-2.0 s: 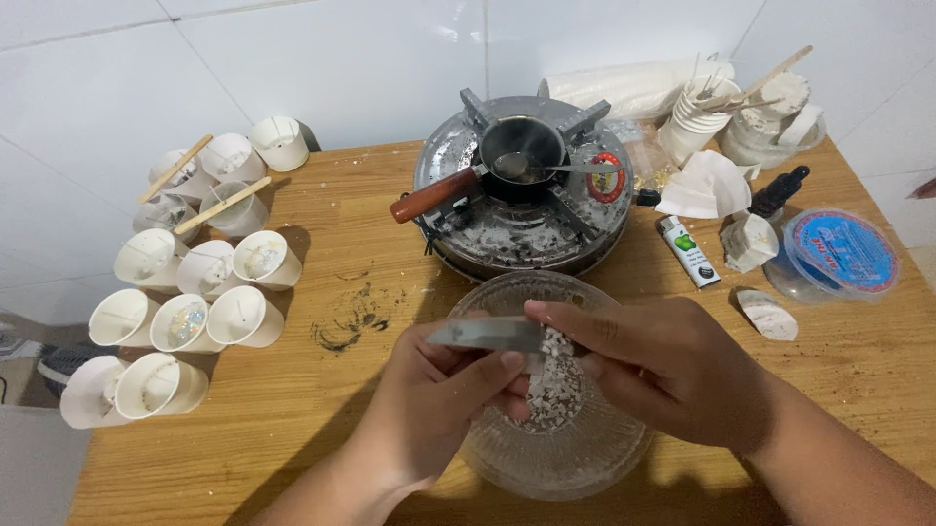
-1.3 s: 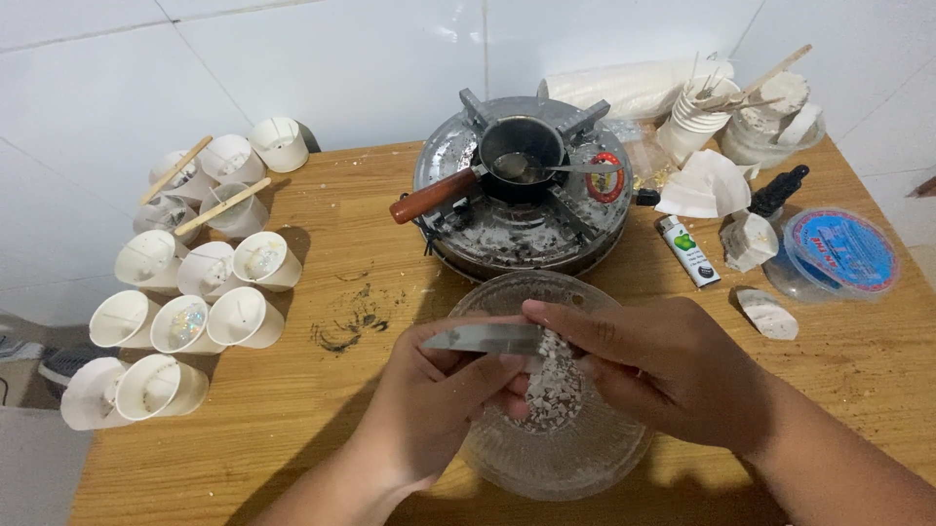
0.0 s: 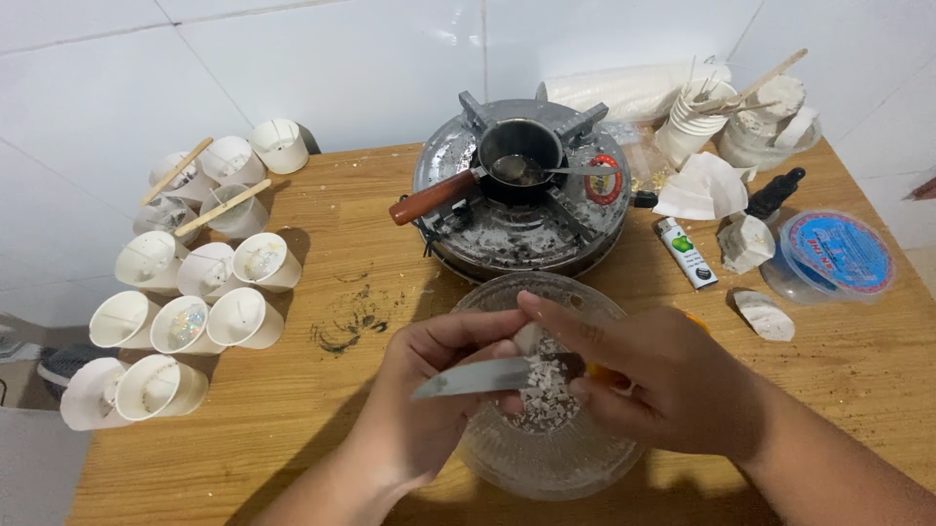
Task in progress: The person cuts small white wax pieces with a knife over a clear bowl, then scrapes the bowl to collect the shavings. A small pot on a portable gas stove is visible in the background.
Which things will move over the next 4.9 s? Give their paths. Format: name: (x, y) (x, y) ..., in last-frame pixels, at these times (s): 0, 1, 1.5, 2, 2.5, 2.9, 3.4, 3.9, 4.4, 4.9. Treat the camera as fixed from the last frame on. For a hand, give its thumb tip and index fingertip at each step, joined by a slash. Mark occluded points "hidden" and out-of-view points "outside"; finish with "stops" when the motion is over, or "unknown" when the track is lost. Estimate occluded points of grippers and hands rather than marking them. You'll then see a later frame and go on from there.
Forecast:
knife with orange handle: (535, 371) (532, 349) (537, 375) (533, 352) (538, 379) (532, 359) (559, 315) (607, 341) (589, 347) (595, 350)
small white wax piece: (526, 338) (530, 365) (528, 339) (532, 366) (529, 343) (532, 341) (542, 367) (555, 402) hidden hidden
left hand: (515, 355)/(530, 322) (510, 348)/(528, 328) (517, 350)/(534, 322) (508, 350)/(527, 325) (513, 348)/(528, 324) (514, 363)/(525, 329) (532, 365)/(551, 331) (547, 399)/(561, 395) (576, 420)/(612, 359) (554, 413)/(615, 357)
right hand: (573, 386)/(530, 306) (580, 367)/(528, 308) (576, 389)/(534, 303) (582, 371)/(532, 312) (576, 394)/(533, 302) (582, 376)/(532, 311) (601, 347)/(576, 267) (653, 357)/(582, 274) (627, 379)/(598, 234) (642, 389)/(628, 223)

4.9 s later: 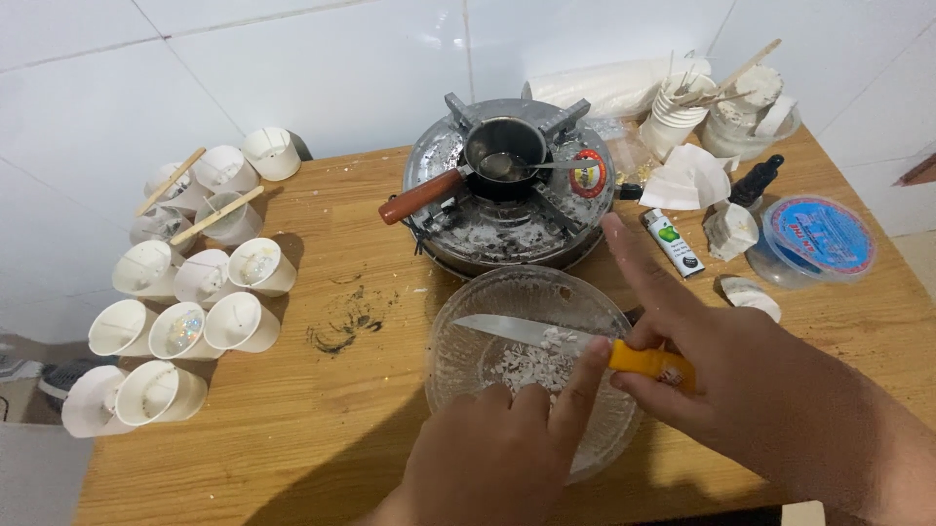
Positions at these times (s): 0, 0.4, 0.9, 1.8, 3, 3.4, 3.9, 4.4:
knife with orange handle: (582, 345) (607, 355) (654, 366) (685, 371) (665, 306) (759, 276) (559, 387) (539, 377)
small white wax piece: hidden hidden hidden hidden (405, 299) (438, 303) (506, 324) (516, 336)
left hand: (545, 408)/(600, 350) (537, 417)/(582, 342) (514, 418)/(566, 340) (489, 431)/(558, 326) (396, 309)/(414, 283) (429, 322)/(443, 274) (498, 334)/(514, 295) (500, 344)/(520, 302)
right hand: (629, 381)/(610, 220) (651, 388)/(637, 217) (698, 398)/(700, 221) (712, 395)/(693, 369) (677, 335)/(684, 319) (784, 306)/(768, 272) (583, 397)/(529, 296) (562, 392)/(528, 292)

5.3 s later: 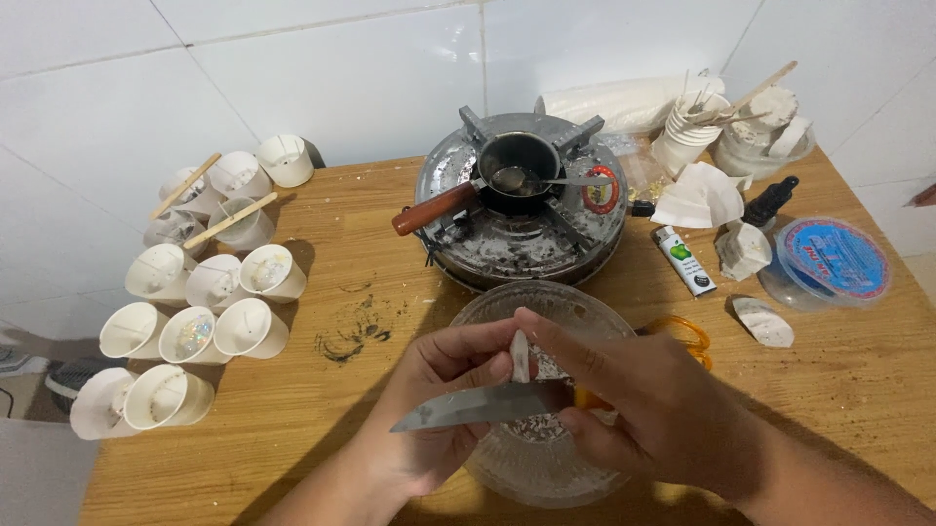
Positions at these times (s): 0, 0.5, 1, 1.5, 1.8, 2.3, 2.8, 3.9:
left hand: (505, 361)/(524, 325) (507, 365)/(524, 332) (513, 367)/(527, 333) (523, 372)/(531, 338) (512, 361)/(530, 328) (522, 368)/(535, 337) (520, 372)/(530, 342) (527, 385)/(538, 345)

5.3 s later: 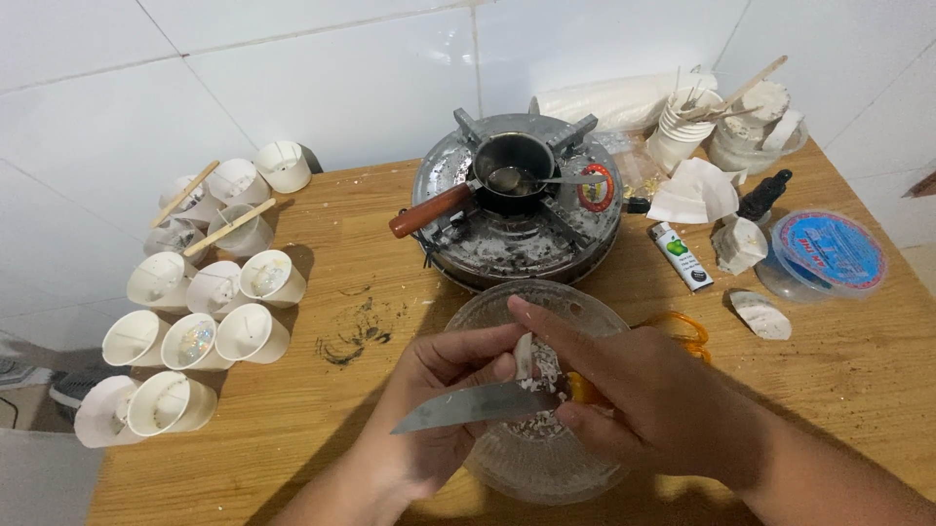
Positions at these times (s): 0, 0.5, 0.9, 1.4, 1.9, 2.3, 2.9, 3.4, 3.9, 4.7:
knife with orange handle: (531, 399) (531, 392) (533, 389) (531, 371) (534, 355) (530, 390) (531, 384) (531, 372) (533, 359) (529, 383)
small white wax piece: (524, 357) (525, 355) (531, 356) (537, 390) (540, 386) (518, 349) (520, 347) (528, 348) (534, 384) (515, 344)
left hand: (509, 364)/(528, 331) (513, 365)/(530, 334) (516, 387)/(533, 346) (515, 379)/(540, 349) (522, 380)/(540, 369) (507, 356)/(523, 313) (508, 359)/(523, 322) (512, 371)/(524, 336) (516, 373)/(535, 370) (505, 352)/(519, 311)
right hand: (559, 410)/(525, 306) (556, 407)/(523, 315) (560, 404)/(524, 323) (565, 389)/(529, 327) (570, 376)/(527, 323) (565, 403)/(525, 298) (560, 402)/(526, 304) (565, 387)/(525, 316) (572, 377)/(527, 324) (562, 399)/(528, 303)

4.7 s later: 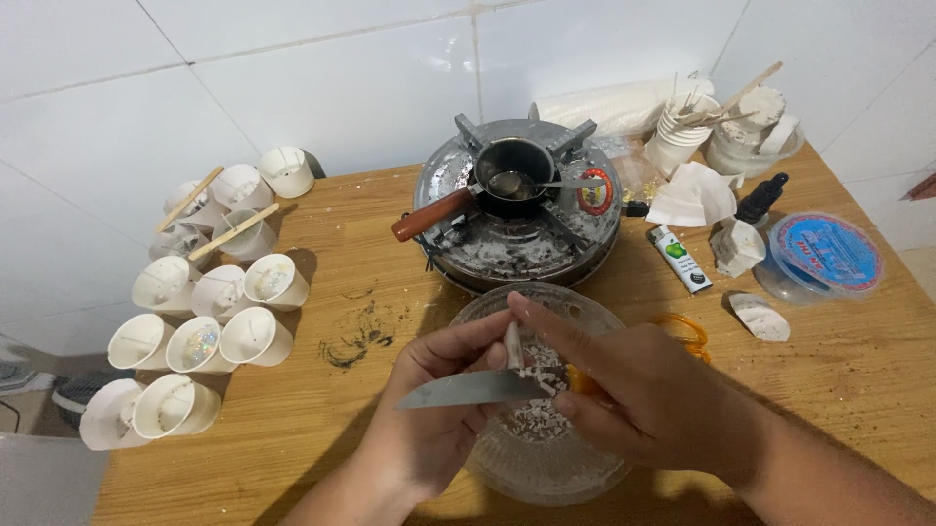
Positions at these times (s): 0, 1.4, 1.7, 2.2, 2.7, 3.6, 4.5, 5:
left hand: (503, 354)/(517, 314) (503, 352)/(518, 319) (505, 361)/(517, 324) (508, 366)/(526, 331) (512, 364)/(520, 319) stops
right hand: (559, 400)/(525, 305) (559, 397)/(524, 301) (560, 395)/(526, 302) (567, 383)/(528, 308) (563, 395)/(528, 301) (561, 398)/(522, 315) (565, 394)/(514, 323) (565, 396)/(522, 307)

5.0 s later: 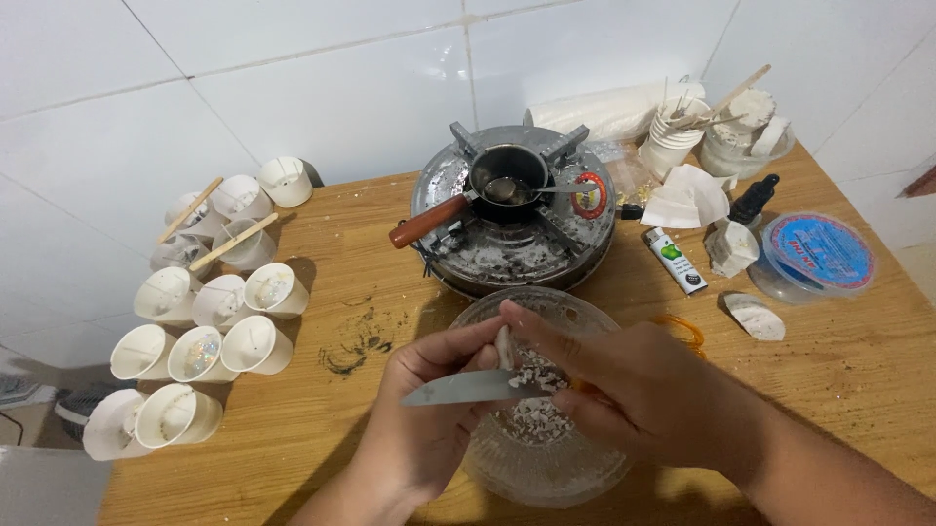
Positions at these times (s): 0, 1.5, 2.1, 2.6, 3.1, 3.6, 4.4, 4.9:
knife with orange handle: (525, 383) (525, 385) (525, 381) (526, 376) (529, 370) (531, 364) (530, 387) (528, 380)
small white wax piece: (505, 348) (507, 350) (513, 348) (516, 349) (527, 389) (532, 388) (515, 353) (523, 353)
left hand: (493, 352)/(508, 321) (498, 355)/(513, 322) (500, 358)/(517, 333) (511, 370)/(522, 334) (513, 368)/(530, 341) (515, 375)/(531, 343) (517, 370)/(526, 332) (519, 369)/(533, 337)

